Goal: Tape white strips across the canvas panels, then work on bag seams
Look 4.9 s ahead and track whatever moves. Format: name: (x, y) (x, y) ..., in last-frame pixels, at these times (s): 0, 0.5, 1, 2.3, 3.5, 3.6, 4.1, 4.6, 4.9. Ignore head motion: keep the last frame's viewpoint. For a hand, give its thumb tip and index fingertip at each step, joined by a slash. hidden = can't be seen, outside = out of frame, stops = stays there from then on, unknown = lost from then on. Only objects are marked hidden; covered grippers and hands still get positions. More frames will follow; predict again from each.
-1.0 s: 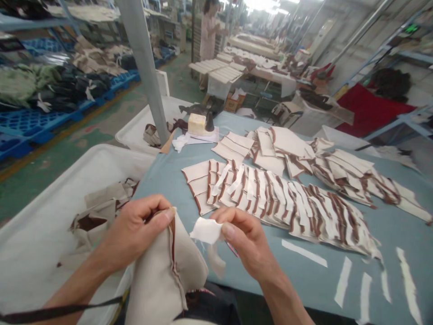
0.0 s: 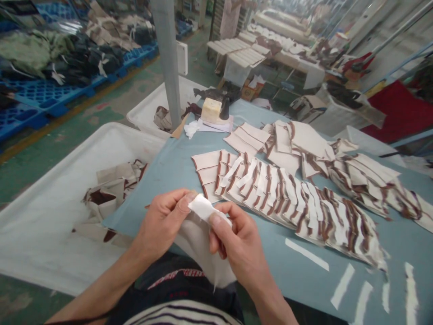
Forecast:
cream canvas pouch with brown lining: (200, 242) (189, 221) (190, 219) (195, 242) (210, 263) (210, 266) (209, 276) (213, 276) (208, 279)
white fabric strip: (211, 214) (212, 212) (210, 211) (211, 247) (214, 280) (214, 282) (214, 296) (216, 307) (214, 312)
left hand: (198, 194)/(192, 217) (184, 184)/(200, 208) (196, 194)/(199, 205) (203, 219)/(201, 225) (209, 236)/(215, 239) (207, 238)/(213, 241) (197, 244)/(221, 257) unknown
right hand: (212, 211)/(215, 225) (209, 208)/(212, 219) (205, 207)/(209, 216) (236, 246)/(235, 231) (226, 238)/(224, 242) (225, 242)/(226, 247) (224, 251)/(227, 255) (226, 255)/(220, 260) (229, 262)/(217, 268)

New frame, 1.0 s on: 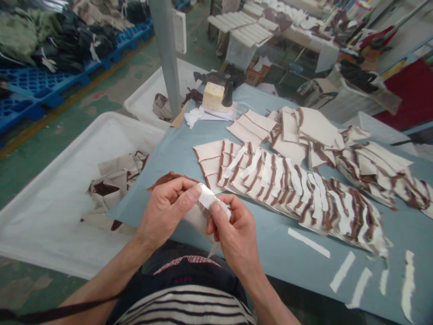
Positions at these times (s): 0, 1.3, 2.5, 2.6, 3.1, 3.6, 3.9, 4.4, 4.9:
cream canvas pouch with brown lining: (193, 213) (198, 237) (215, 258) (215, 262) (214, 273) (218, 273) (214, 276) (217, 291) (231, 316)
white fabric strip: (214, 204) (215, 242) (219, 275) (220, 278) (221, 294) (223, 306) (220, 309) outside outside
left hand: (199, 187)/(201, 198) (207, 213)/(205, 220) (214, 232)/(219, 234) (211, 233)/(217, 236) (201, 240)/(227, 253) unknown
right hand: (209, 200)/(213, 210) (243, 242)/(240, 225) (231, 232)/(229, 237) (230, 237)/(231, 242) (231, 248)/(233, 252) (232, 252)/(226, 256) (236, 259)/(223, 263) (233, 294)/(223, 295) outside

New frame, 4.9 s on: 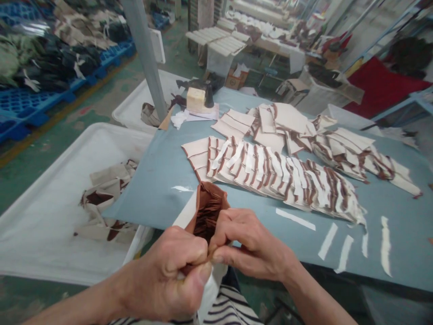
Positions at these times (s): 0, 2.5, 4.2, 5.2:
cream canvas pouch with brown lining: (203, 235) (179, 235) (107, 184) (107, 184)
cream canvas pouch with brown lining: (198, 157) (198, 157) (198, 157) (181, 161)
left hand: (194, 259)/(175, 277) (134, 190)/(125, 208) (118, 168)/(126, 177) (167, 163)/(166, 168)
right hand: (213, 265)/(216, 260) (180, 189)/(207, 202) (199, 182)/(200, 189) (213, 179)/(212, 183)

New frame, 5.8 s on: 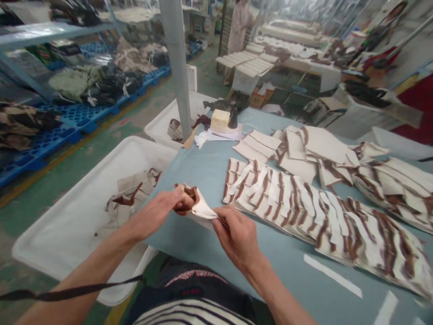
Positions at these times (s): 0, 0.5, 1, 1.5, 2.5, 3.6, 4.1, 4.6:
cream canvas pouch with brown lining: (198, 208) (209, 252) (236, 299) (235, 313) (205, 308) (215, 297) (214, 281) (217, 280)
left hand: (194, 193)/(192, 216) (211, 240)/(212, 250) (222, 261)/(221, 277) (230, 271)/(218, 285) (209, 260)/(200, 276) (207, 261)/(209, 275) unknown
right hand: (213, 217)/(208, 217) (225, 256)/(225, 246) (231, 270)/(230, 262) (226, 266)/(233, 276) (207, 276)/(214, 294) (213, 261)/(217, 262) (220, 247)/(216, 257) (222, 248)/(222, 252)

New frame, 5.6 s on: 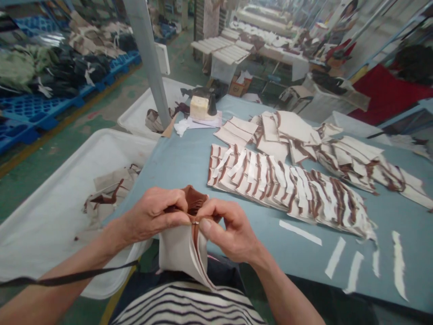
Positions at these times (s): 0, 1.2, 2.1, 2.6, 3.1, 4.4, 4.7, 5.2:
cream canvas pouch with brown lining: (186, 242) (172, 252) (190, 262) (187, 262) (185, 263) (181, 247) (184, 245) (182, 249)
left hand: (191, 218)/(176, 222) (135, 226)/(121, 247) (192, 213)/(190, 223) (186, 204)/(183, 221) (190, 220)/(181, 229) (178, 207)/(173, 218) (177, 204)/(179, 213) (179, 212)/(182, 221)
right hand: (196, 222)/(199, 231) (208, 222)/(209, 228) (205, 217)/(212, 218) (202, 210)/(204, 213) (190, 221)/(203, 225) (193, 210)/(195, 217) (192, 207)/(195, 213) (197, 209)/(200, 217)

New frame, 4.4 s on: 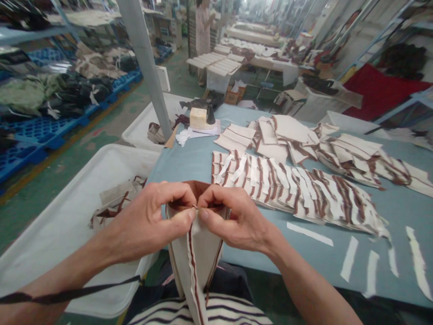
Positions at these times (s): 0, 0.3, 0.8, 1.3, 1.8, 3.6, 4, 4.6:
cream canvas pouch with brown lining: (194, 248) (197, 246) (195, 251) (196, 256) (189, 259) (193, 250) (197, 243) (195, 234)
left hand: (189, 211)/(185, 222) (187, 208)/(190, 217) (189, 216)/(193, 225) (187, 220)/(193, 226) (188, 216)/(183, 232) unknown
right hand: (202, 213)/(204, 219) (201, 210)/(204, 216) (206, 212)/(210, 219) (202, 215)/(208, 227) (200, 214)/(201, 228) (192, 206)/(201, 213) (193, 199)/(201, 210) (191, 205)/(203, 207)

